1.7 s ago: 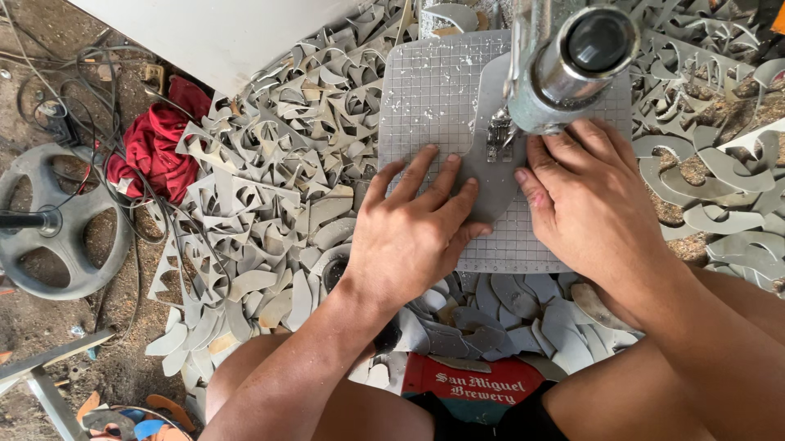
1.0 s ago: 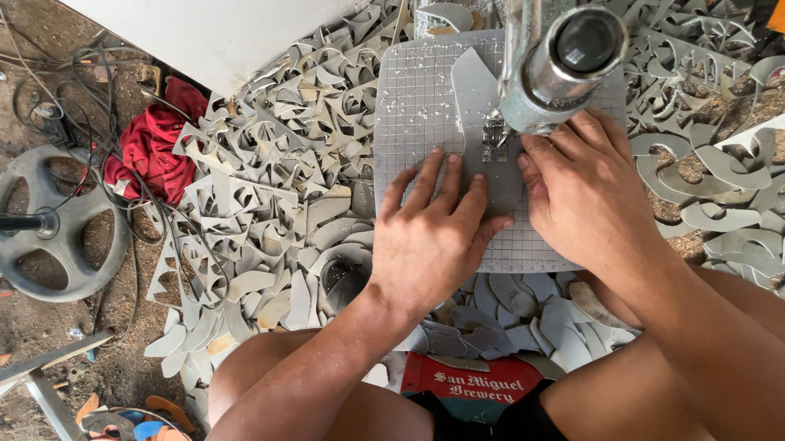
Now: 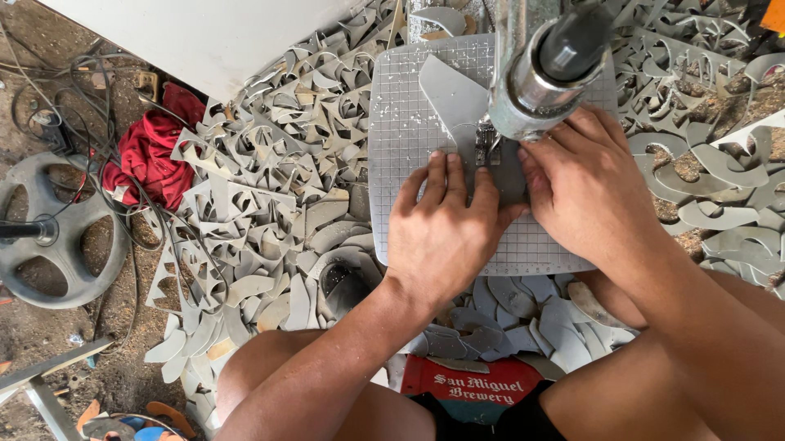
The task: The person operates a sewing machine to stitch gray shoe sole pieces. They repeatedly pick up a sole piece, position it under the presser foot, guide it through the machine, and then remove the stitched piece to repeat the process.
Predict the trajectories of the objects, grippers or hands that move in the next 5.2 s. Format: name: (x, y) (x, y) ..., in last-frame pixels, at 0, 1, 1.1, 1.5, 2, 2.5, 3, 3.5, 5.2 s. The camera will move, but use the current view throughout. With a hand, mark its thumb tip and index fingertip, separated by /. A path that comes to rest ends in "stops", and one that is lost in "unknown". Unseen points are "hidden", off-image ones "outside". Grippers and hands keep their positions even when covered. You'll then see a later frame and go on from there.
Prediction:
gray curved sole piece: (481, 132) (475, 134) (475, 134) (472, 125) (469, 115) (464, 106) (463, 98) (464, 91) hidden
left hand: (520, 204)/(478, 173) (467, 214)/(456, 156) (467, 216)/(454, 157) (468, 211)/(455, 153) (467, 201)/(454, 145) (470, 194)/(453, 143) (469, 189)/(453, 134) (470, 186)/(466, 134) (300, 131)/(256, 82)
right hand: (527, 163)/(524, 142) (507, 198)/(518, 169) (514, 195)/(519, 168) (516, 182)/(522, 157) (516, 171)/(525, 152) (519, 160)/(523, 145) (526, 147)/(520, 132) (537, 144)/(525, 136) (712, 182)/(748, 156)

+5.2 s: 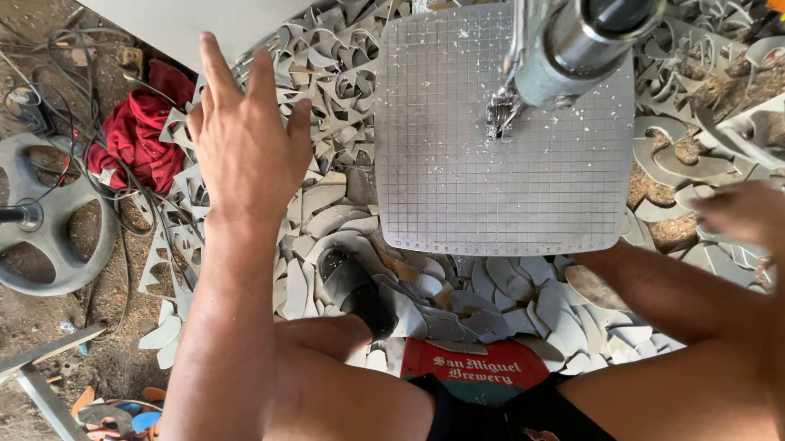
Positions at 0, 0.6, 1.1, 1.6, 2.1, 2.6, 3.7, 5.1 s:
gray curved sole piece: hidden hidden (455, 330) (536, 188) (530, 158) (525, 150) (517, 149) (512, 152)
left hand: (299, 105)/(251, 52) (316, 142)/(298, 122) (323, 144)/(306, 122) (467, 247)/(461, 202) (479, 211)/(472, 178) (471, 197)/(468, 161) (450, 151)/(439, 108) (492, 209)/(471, 157)
right hand: (720, 157)/(756, 131) (503, 236)/(508, 210) (478, 318)/(428, 308) (586, 175)/(602, 123) (592, 170)/(575, 136) (584, 154)/(569, 130) (533, 183)/(570, 148) (582, 201)/(567, 176)

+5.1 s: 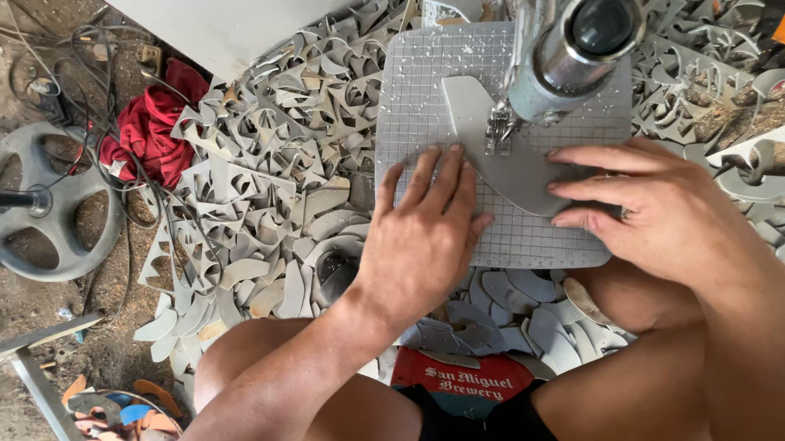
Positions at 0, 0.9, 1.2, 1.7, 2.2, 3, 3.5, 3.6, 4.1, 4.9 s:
gray curved sole piece: (505, 165) (501, 155) (498, 145) (499, 140) (499, 136) (497, 135) (499, 129) (499, 125) (499, 116) (504, 101)
left hand: (483, 219)/(465, 167) (489, 207)/(466, 145) (486, 194)/(465, 134) (472, 171)/(465, 117) (469, 158)/(471, 107) (475, 126)/(476, 71) (494, 196)/(474, 147) (492, 194)/(475, 143) (484, 183)/(473, 138) (479, 170)/(479, 122)
right hand: (572, 217)/(559, 192) (542, 220)/(534, 197) (510, 229)/(522, 198) (494, 221)/(510, 191) (481, 214)/(507, 186) (463, 207)/(504, 173) (528, 184)/(526, 135) (529, 182)/(526, 136) (524, 177)/(526, 130) (521, 173)/(527, 130)

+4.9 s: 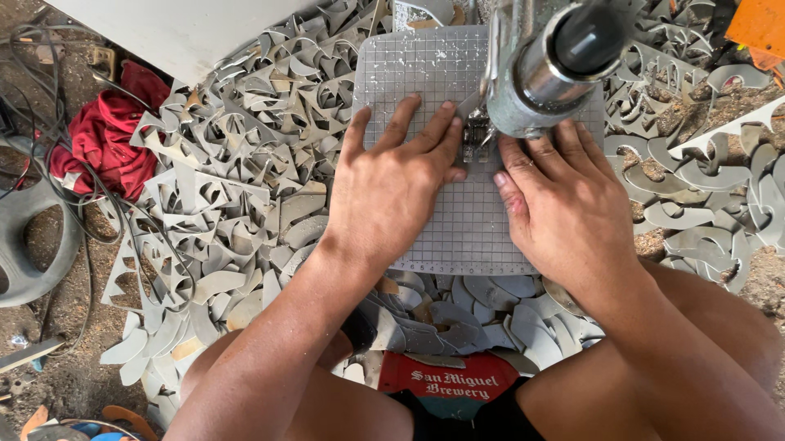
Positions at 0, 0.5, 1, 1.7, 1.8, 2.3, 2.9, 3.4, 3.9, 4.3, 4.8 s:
gray curved sole piece: (481, 108) (480, 97) (478, 90) (472, 58) (471, 57) hidden hidden hidden hidden hidden hidden
gray curved sole piece: hidden hidden hidden hidden hidden hidden (450, 290) (518, 260) (509, 199) (506, 175) (503, 173)
left hand: (458, 177)/(456, 129) (459, 169)/(462, 114) (455, 160)/(461, 104) (438, 101)/(442, 36) (432, 103)/(432, 39) (343, 158)/(335, 131) (321, 171)/(317, 151) (423, 247)/(426, 216) (440, 238)/(424, 219) (447, 228)/(443, 193) (447, 221)/(446, 186)
right hand: (500, 179)/(505, 136) (501, 178)/(508, 135) (500, 176)/(508, 129) (548, 128)/(552, 93) (564, 97)/(568, 63) (583, 249)/(582, 229) (438, 314)/(441, 261) (538, 302)/(543, 228) (546, 215)/(541, 172) (547, 195)/(547, 152) (547, 189)/(549, 150)

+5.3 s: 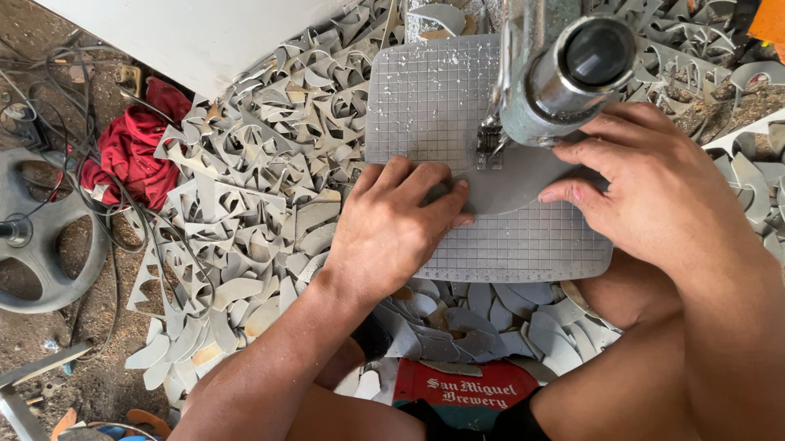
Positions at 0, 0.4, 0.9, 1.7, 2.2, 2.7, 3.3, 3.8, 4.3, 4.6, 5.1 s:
gray curved sole piece: (518, 178) (518, 177) (511, 178) (508, 176) (502, 174) (499, 177) (497, 181) (492, 169) (493, 157) stops
left hand: (465, 224)/(461, 191) (467, 223)/(460, 189) (462, 218)/(458, 182) (441, 180)/(447, 151) (440, 161)/(438, 123) (471, 238)/(448, 187) (481, 224)/(451, 165) (473, 206)/(452, 147) (470, 188)/(456, 130) (464, 171)/(459, 119) (462, 161)/(460, 110)
right hand: (565, 191)/(567, 153) (555, 196)/(566, 152) (549, 200)/(564, 157) (518, 210)/(563, 181) (503, 209)/(556, 192) (567, 221)/(557, 192) (552, 235)/(544, 214) (536, 239)/(532, 214) (489, 239)/(513, 212) (477, 237)/(504, 212) (464, 236)/(496, 202)

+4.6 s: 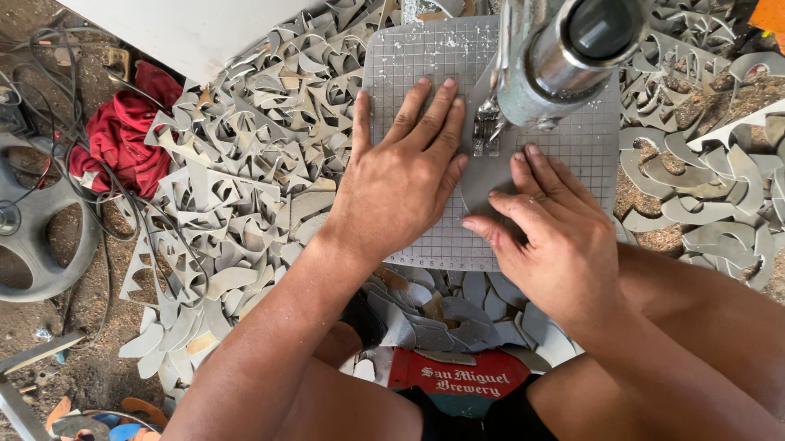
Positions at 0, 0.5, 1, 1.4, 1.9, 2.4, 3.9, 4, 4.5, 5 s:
gray curved sole piece: (488, 140) (488, 138) (489, 130) (489, 124) (489, 119) (489, 110) (489, 80) (489, 80) (484, 58) hidden
left hand: (460, 157)/(455, 104) (458, 147)/(456, 95) (494, 207)/(462, 157) (482, 202)/(460, 146) (473, 194)/(461, 136) (468, 180)/(462, 121) (464, 147)/(468, 92) (463, 146)/(467, 91) (450, 98)/(453, 46) (370, 153)/(367, 119)
right hand: (472, 225)/(499, 199) (459, 223)/(492, 189) (518, 198)/(515, 145) (519, 192)/(515, 145) (519, 186)/(517, 138) (518, 180)/(516, 135) (515, 167)/(523, 128) (514, 167)/(521, 128) (581, 107)/(584, 68) unknown

